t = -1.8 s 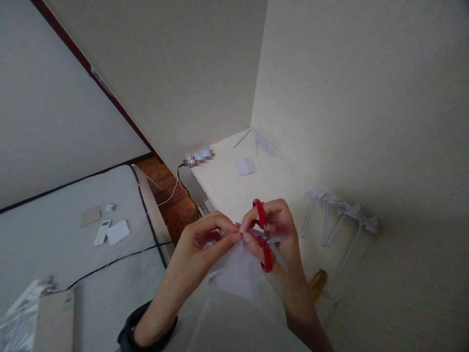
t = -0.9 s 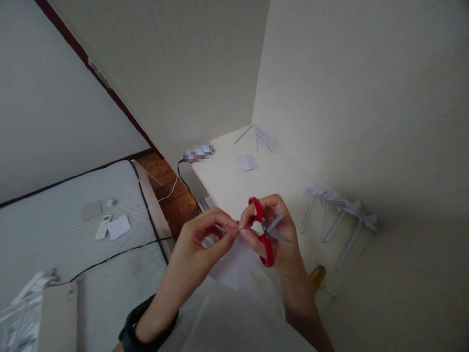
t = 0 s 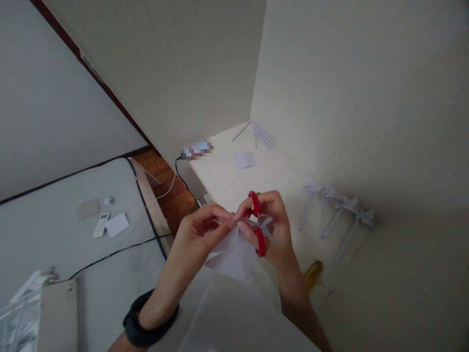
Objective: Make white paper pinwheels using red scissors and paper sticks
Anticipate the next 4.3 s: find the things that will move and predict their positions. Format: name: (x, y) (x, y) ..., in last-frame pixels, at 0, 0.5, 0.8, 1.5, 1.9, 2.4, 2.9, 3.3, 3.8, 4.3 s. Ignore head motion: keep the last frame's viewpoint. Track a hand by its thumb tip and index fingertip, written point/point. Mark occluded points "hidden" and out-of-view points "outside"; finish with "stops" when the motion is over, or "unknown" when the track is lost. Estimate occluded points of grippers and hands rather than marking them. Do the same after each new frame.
red-handled scissors: (259, 225) (261, 223) (261, 223) (261, 222) (260, 222) (250, 228) (264, 219) stops
white paper square with diagonal cuts: (232, 252) (233, 250) (234, 256) (233, 248) (231, 247) (226, 239) (229, 255) (232, 262) stops
left hand: (240, 222)/(235, 227) (240, 222)/(234, 227) (239, 222)/(232, 227) (236, 223)/(235, 226) (233, 223)/(233, 227) (227, 222)/(229, 226) (234, 222)/(232, 229) (237, 225)/(232, 232) (236, 227)/(237, 233) (242, 233)/(237, 236)

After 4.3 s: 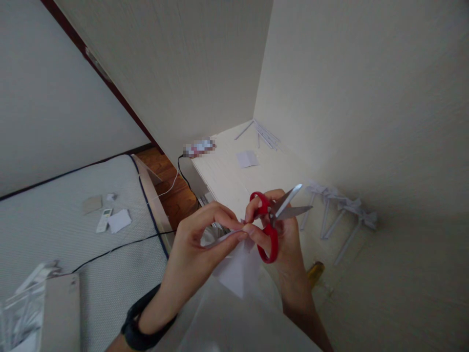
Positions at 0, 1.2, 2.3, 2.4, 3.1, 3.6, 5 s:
red-handled scissors: (270, 219) (271, 222) (279, 219) (279, 217) (278, 219) (269, 223) (258, 226)
white paper square with diagonal cuts: (237, 263) (236, 262) (237, 265) (238, 266) (240, 272) (240, 264) (237, 241)
left hand: (246, 232)/(241, 235) (239, 233)/(241, 238) (252, 227)/(253, 231) (254, 229)/(253, 230) (249, 229)/(244, 232) (241, 224)/(243, 226) (223, 213)/(225, 213)
right hand: (240, 225)/(261, 208) (238, 238)/(257, 215) (245, 234)/(264, 215) (247, 230)/(264, 213) (243, 230)/(264, 211) (243, 224)/(263, 209) (237, 241)/(258, 217)

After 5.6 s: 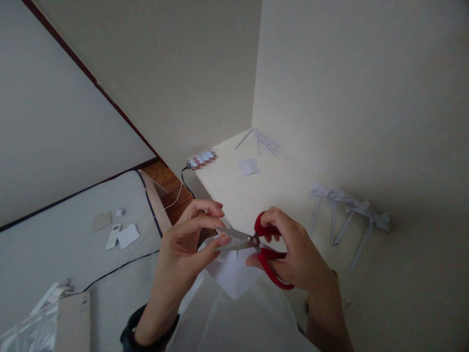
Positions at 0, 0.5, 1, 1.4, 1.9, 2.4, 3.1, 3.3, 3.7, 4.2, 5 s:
red-handled scissors: (255, 242) (253, 242) (252, 240) (251, 240) (250, 238) (278, 223) (254, 224) (254, 224) (255, 225) (267, 224) (261, 223)
white paper square with diagonal cuts: (235, 262) (234, 275) (234, 273) (234, 266) (233, 265) (235, 264) (241, 270) (241, 280) (242, 277) (243, 261) (245, 247)
left hand: (231, 234)/(231, 233) (235, 238)/(234, 241) (231, 237)/(233, 236) (230, 235)/(231, 237) (228, 235)/(227, 233) (224, 229)/(222, 234) (242, 234)/(241, 229) (242, 234)/(244, 231) (243, 236)/(245, 240) (234, 232)/(233, 223) (240, 237)/(243, 230)
right hand: (242, 256)/(260, 235) (246, 255)/(260, 237) (248, 252)/(259, 234) (242, 251)/(258, 235) (238, 250)/(258, 234) (258, 236)/(273, 220) (235, 245)/(253, 219) (238, 240)/(252, 220) (240, 246)/(253, 222) (255, 242)/(265, 223) (249, 239)/(260, 221)

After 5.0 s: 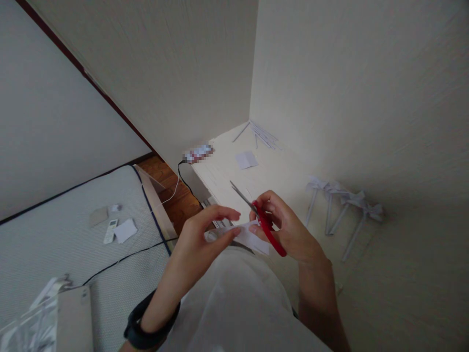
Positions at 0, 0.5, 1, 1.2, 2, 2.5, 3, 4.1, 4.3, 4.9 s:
white paper square with diagonal cuts: (242, 237) (249, 254) (252, 251) (251, 258) (236, 246) (239, 248) (239, 242) (236, 241) (232, 242) (233, 245)
left hand: (237, 227)/(239, 220) (246, 229)/(247, 238) (244, 230)/(248, 239) (245, 231)/(248, 240) (243, 231)/(244, 242) (240, 230)/(244, 239) (243, 223)/(244, 233) (241, 225)/(240, 233) (239, 223)/(237, 231) (237, 227)/(233, 237)
right hand: (245, 228)/(257, 211) (242, 230)/(256, 210) (239, 230)/(254, 212) (241, 229)/(256, 212) (242, 224)/(255, 209) (235, 233)/(250, 211) (236, 225)/(251, 207) (233, 224)/(251, 205) (234, 222)/(251, 205) (233, 228)/(249, 205)

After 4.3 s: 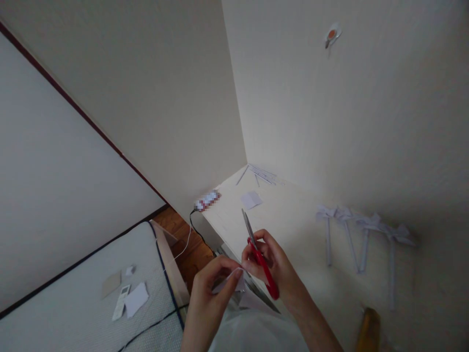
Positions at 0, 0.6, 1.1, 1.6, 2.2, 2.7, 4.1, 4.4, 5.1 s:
red-handled scissors: (256, 251) (256, 251) (256, 250) (257, 249) (253, 251) (254, 251) (254, 253) (254, 250) (248, 259)
left hand: (243, 268)/(244, 277) (240, 271)/(239, 283) (240, 274)/(239, 287) (243, 275)/(240, 284) (243, 274)/(241, 282) (237, 276)/(235, 287) (235, 269)/(234, 269) (237, 270)/(237, 276) (230, 273)/(235, 276)
right hand: (237, 266)/(251, 248) (236, 273)/(249, 248) (235, 274)/(250, 250) (239, 271)/(251, 248) (236, 284)/(248, 252) (234, 274)/(247, 250) stops

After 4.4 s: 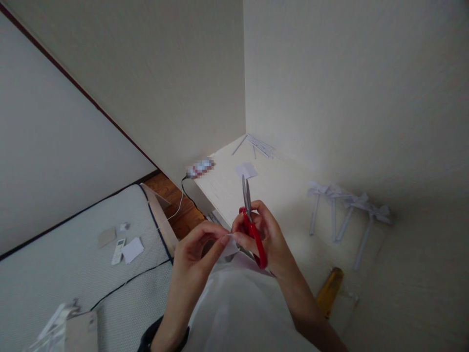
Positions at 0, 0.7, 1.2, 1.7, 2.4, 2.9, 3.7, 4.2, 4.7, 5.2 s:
red-handled scissors: (250, 218) (242, 226) (241, 227) (249, 226) (253, 229) (253, 231) (247, 227) (230, 241) (237, 229) (231, 241)
white paper square with diagonal cuts: (230, 248) (230, 255) (229, 256) (228, 289) (224, 293) (219, 284) (210, 289) (205, 287) (211, 269) (211, 275)
left hand: (230, 236)/(229, 241) (222, 238)/(227, 241) (223, 234)/(226, 238) (231, 247)/(228, 253) (232, 243)/(228, 250) (229, 247)/(230, 252) (223, 241)/(223, 248) (215, 242)/(214, 243) stops
right hand: (227, 238)/(243, 216) (229, 238)/(242, 219) (227, 238)/(241, 219) (228, 256)/(242, 224) (223, 253)/(242, 225) (224, 252)/(243, 226) (228, 243)/(243, 223) (221, 262)/(231, 235) (227, 244)/(240, 226) (229, 252)/(236, 232)

